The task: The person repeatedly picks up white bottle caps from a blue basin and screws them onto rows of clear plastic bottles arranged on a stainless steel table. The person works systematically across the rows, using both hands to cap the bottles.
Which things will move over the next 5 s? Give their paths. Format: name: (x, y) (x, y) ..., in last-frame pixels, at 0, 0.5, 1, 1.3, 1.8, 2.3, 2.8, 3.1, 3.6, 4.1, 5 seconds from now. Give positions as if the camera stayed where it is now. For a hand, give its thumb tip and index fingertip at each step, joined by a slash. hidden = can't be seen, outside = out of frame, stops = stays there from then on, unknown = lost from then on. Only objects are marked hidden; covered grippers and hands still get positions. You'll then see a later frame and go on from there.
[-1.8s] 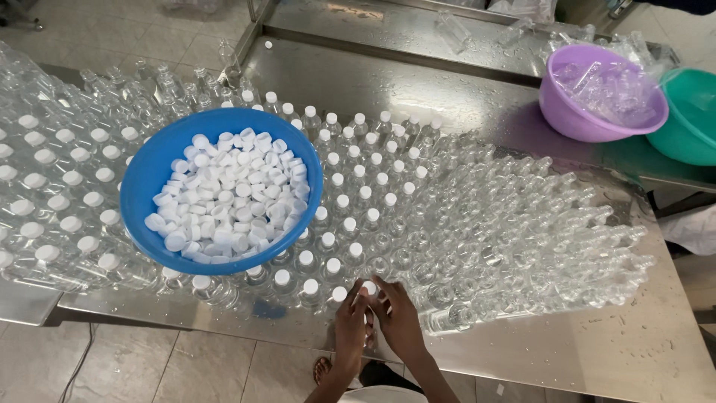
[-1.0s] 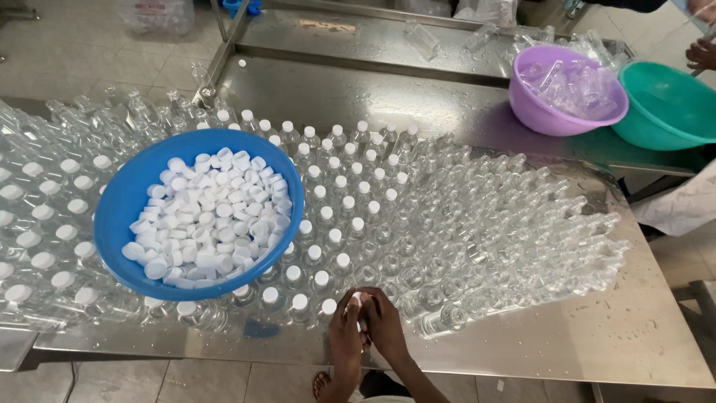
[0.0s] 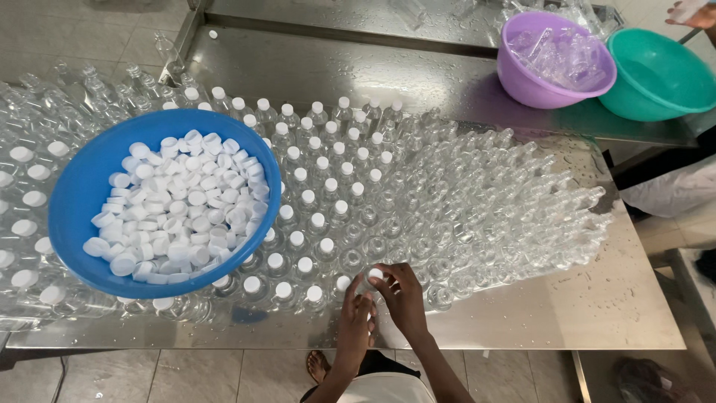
white bottle cap: hidden hidden hidden (374, 315) (353, 257) stops
white bottle cap: hidden hidden hidden hidden hidden hidden hidden (356, 304) (353, 228) stops
handful of white bottle caps: (368, 321) (372, 318) (376, 315) (370, 340) hidden hidden hidden hidden hidden hidden hidden
left hand: (368, 292)/(364, 273) (370, 274)/(375, 262) (367, 281)/(369, 265) (359, 292)/(363, 271) (344, 270)/(340, 255) (352, 268)/(359, 262) (338, 258)/(343, 251) (331, 264)/(352, 256) (219, 278)/(219, 262) (176, 243)/(157, 219) (198, 272)/(183, 231)
right hand: (374, 278)/(375, 268) (377, 268)/(371, 275) (386, 288)/(387, 274) (373, 324)/(367, 304) (349, 269)/(351, 252) (358, 259)/(353, 253) (356, 269)/(351, 251) (354, 313)/(347, 292) (354, 239)/(347, 228) (352, 232)/(348, 231) (357, 230)/(347, 225)

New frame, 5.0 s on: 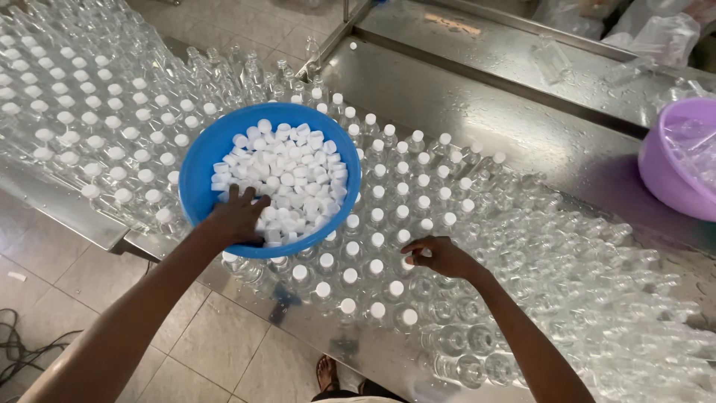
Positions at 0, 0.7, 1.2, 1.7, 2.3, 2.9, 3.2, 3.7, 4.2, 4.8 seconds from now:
white bottle cap: hidden hidden (337, 245) (439, 249) (428, 253) stops
white bottle cap: hidden hidden hidden hidden hidden hidden (434, 284) (458, 247) (453, 249) (458, 243)
handful of white bottle caps: hidden (242, 186) (318, 258) (347, 300) (342, 302) (386, 306) (404, 319) (375, 318) (370, 323) (393, 314)
left hand: (265, 240)/(268, 203) (263, 179)/(257, 168) (333, 239)/(330, 234) (358, 284)/(355, 286) (349, 285)/(346, 292) (396, 287)/(390, 293) (420, 299)/(414, 306) (386, 293)/(385, 302) (378, 295)/(376, 306) (399, 288)/(407, 282)
right hand: (411, 263)/(404, 254) (434, 270)/(427, 256) (337, 255)/(333, 232) (432, 254)/(435, 241) (428, 254)/(423, 250) (422, 262)/(418, 249) (433, 283)/(425, 275) (449, 251)/(448, 244) (450, 251)/(447, 247) (426, 291)/(415, 274)

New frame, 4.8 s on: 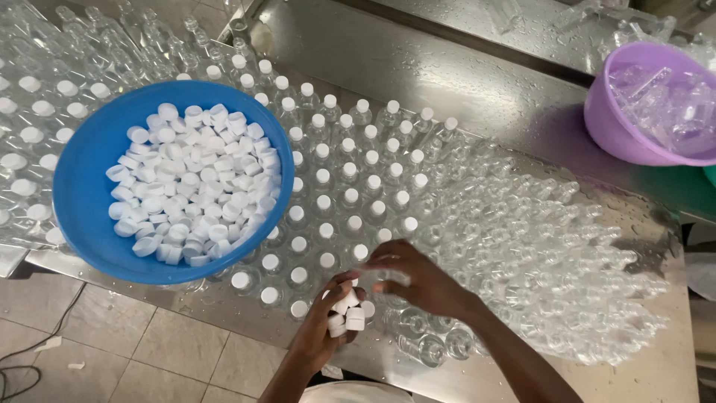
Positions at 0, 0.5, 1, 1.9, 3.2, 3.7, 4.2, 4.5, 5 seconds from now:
white bottle cap: hidden (405, 248) (429, 202) stops
white bottle cap: hidden hidden hidden hidden hidden hidden hidden (370, 277) (442, 173)
handful of white bottle caps: (346, 313) (355, 317) (325, 319) (346, 297) hidden hidden (333, 303) (344, 296) (343, 305)
left hand: (349, 286)/(358, 276) (357, 291)/(375, 279) (322, 289)/(336, 286) (345, 274)/(344, 281) unknown
right hand: (378, 285)/(366, 267) (408, 256)/(405, 241) (424, 206)/(426, 199) (391, 277)/(384, 257) (427, 143)/(427, 138) (427, 145)/(425, 141) (428, 141)/(427, 138) (385, 278)/(366, 252) (434, 177)/(437, 166)

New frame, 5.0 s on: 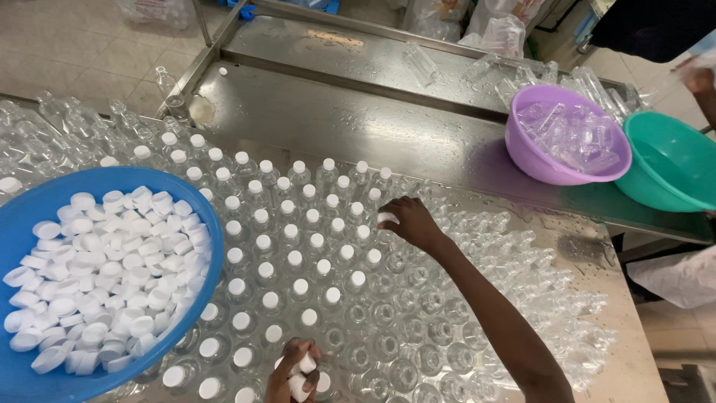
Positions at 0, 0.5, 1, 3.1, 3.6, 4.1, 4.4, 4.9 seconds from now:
white bottle cap: hidden hidden hidden hidden hidden (374, 279) (428, 181) (421, 182)
handful of white bottle caps: (300, 376) (278, 384) (298, 361) hidden (332, 332) (359, 334) (328, 341) (313, 348)
left hand: (304, 346)/(298, 356) (280, 358)/(274, 366) (297, 330)/(299, 339) unknown
right hand: (377, 224)/(379, 213) (377, 217)/(372, 210) (378, 215)/(372, 213) (397, 188)/(392, 185) (373, 243)/(361, 229) (381, 289)/(374, 272) (422, 180)/(425, 176) (425, 181)/(417, 179)

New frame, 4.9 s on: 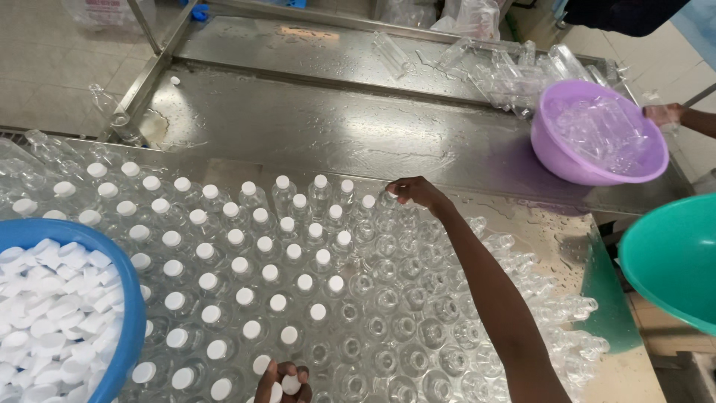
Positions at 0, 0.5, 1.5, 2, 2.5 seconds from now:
handful of white bottle caps: (284, 388) (294, 397) outside outside outside
left hand: (274, 364)/(294, 373) (264, 358)/(308, 374) (277, 385)/(285, 367) unknown
right hand: (395, 192)/(387, 190) (390, 189)/(385, 188) (366, 230)/(365, 216) (367, 221)/(364, 216) (372, 227)/(362, 226)

